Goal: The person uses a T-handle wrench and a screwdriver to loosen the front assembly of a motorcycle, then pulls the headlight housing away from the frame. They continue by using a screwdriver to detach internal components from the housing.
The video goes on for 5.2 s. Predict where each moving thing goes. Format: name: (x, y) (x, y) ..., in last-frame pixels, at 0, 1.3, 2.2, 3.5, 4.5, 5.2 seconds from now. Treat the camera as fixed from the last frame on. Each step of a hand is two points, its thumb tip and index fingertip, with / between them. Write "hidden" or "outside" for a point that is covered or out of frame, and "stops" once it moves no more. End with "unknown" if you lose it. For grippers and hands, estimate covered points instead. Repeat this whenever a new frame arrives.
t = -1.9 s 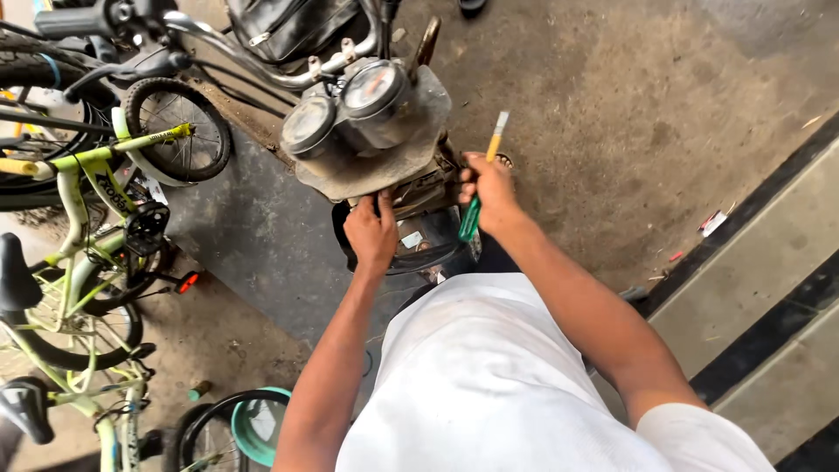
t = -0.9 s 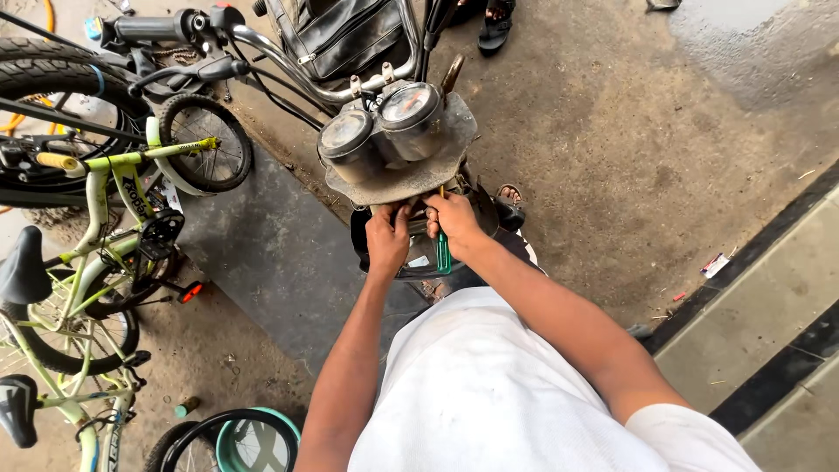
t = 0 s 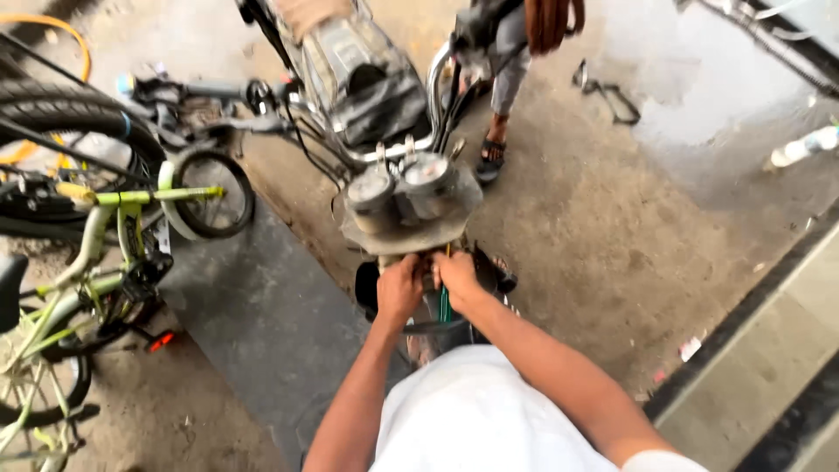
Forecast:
green-handled screwdriver with yellow shaft: (446, 273) (447, 277) (449, 275) (507, 269) (513, 255) (523, 243)
black motorcycle headlight housing: (422, 307) (426, 300) (427, 303) (438, 307) (467, 293) (470, 266)
left hand: (421, 263)/(414, 260) (405, 275)/(408, 264) (415, 280)/(412, 262) (415, 262)/(410, 263) (406, 268)/(400, 265) (405, 229)/(396, 225)
right hand: (429, 249)/(432, 261) (430, 255)/(432, 264) (432, 254)/(432, 261) (489, 263)/(483, 264) (506, 244)/(491, 247) (513, 243)/(508, 235)

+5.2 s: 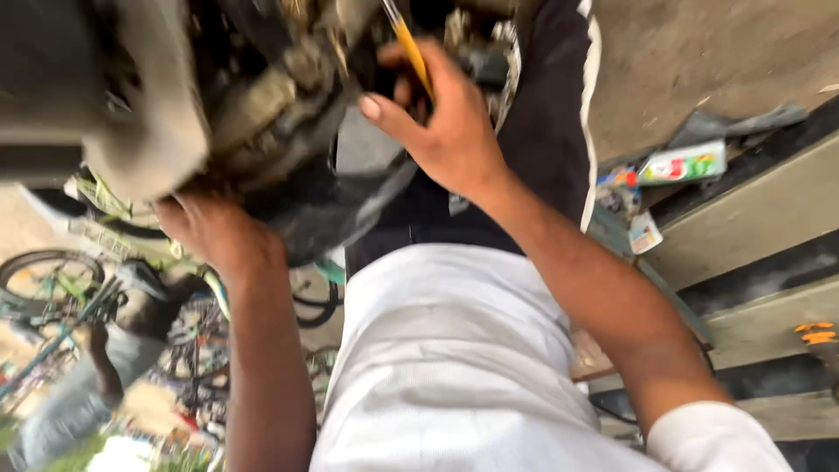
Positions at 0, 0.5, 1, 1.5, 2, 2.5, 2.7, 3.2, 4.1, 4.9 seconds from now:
green-handled screwdriver with yellow shaft: (419, 68) (414, 56) (457, 51) (476, 69) (496, 85) (349, 147) (319, 150) (326, 130) (329, 66) (327, 69)
black motorcycle headlight housing: (325, 164) (338, 155) (350, 151) (359, 166) (363, 167) (333, 178) (330, 179) (356, 175) (372, 164) (385, 170)
left hand: (169, 159)/(170, 148) (151, 130)/(179, 140) (177, 120)/(187, 135) (213, 109)/(205, 101) (258, 101)/(264, 139) (272, 117)/(274, 144) (278, 122)/(282, 149) (295, 142)/(299, 149) (326, 129)/(316, 103) (318, 120)/(310, 106)
right hand: (371, 95)/(387, 58) (395, 87)/(393, 43) (425, 72)/(418, 35) (440, 85)/(457, 60) (452, 80)/(489, 89) (325, 90)/(320, 112) (290, 107)/(290, 128) (292, 99)/(296, 110) (304, 57)/(304, 65) (310, 66)/(311, 78)

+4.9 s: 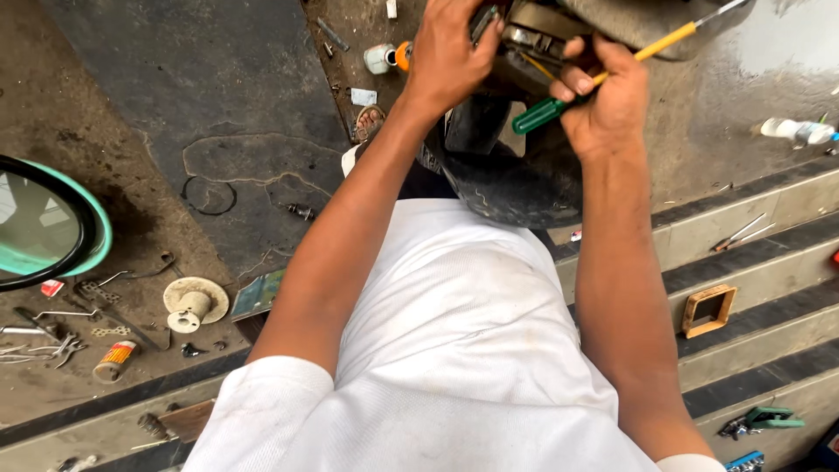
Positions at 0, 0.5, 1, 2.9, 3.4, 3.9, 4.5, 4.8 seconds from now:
green-handled screwdriver with yellow shaft: (627, 63) (599, 51) (607, 52) (601, 102) (585, 93) (547, 77) (516, 92) (539, 83)
black motorcycle headlight housing: (514, 125) (504, 125) (498, 129) (501, 124) (471, 106) (472, 107) (453, 118) (450, 113)
right hand: (602, 36)/(593, 40) (560, 19)/(566, 30) (582, 14)/(584, 37) (594, 66)/(602, 68) (541, 52)/(602, 8) (525, 47)/(547, 13) (518, 59)/(557, 7) (530, 65)/(534, 45)

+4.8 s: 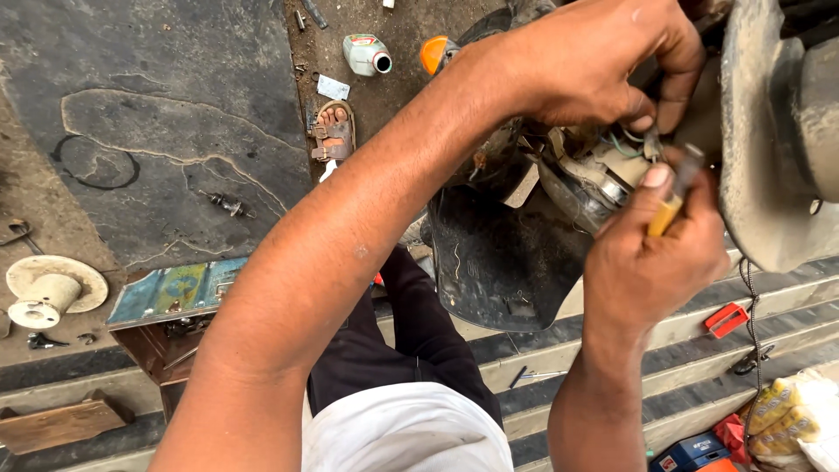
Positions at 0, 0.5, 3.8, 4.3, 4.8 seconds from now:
green-handled screwdriver with yellow shaft: (665, 215) (695, 247) (675, 216) (673, 208) (676, 204)
left hand: (631, 135)/(656, 117) (615, 109)/(626, 108) unknown
right hand: (656, 189)/(662, 162) (668, 186)/(650, 184) (665, 173)/(654, 159) (658, 173)/(633, 168) (656, 164)/(620, 175)

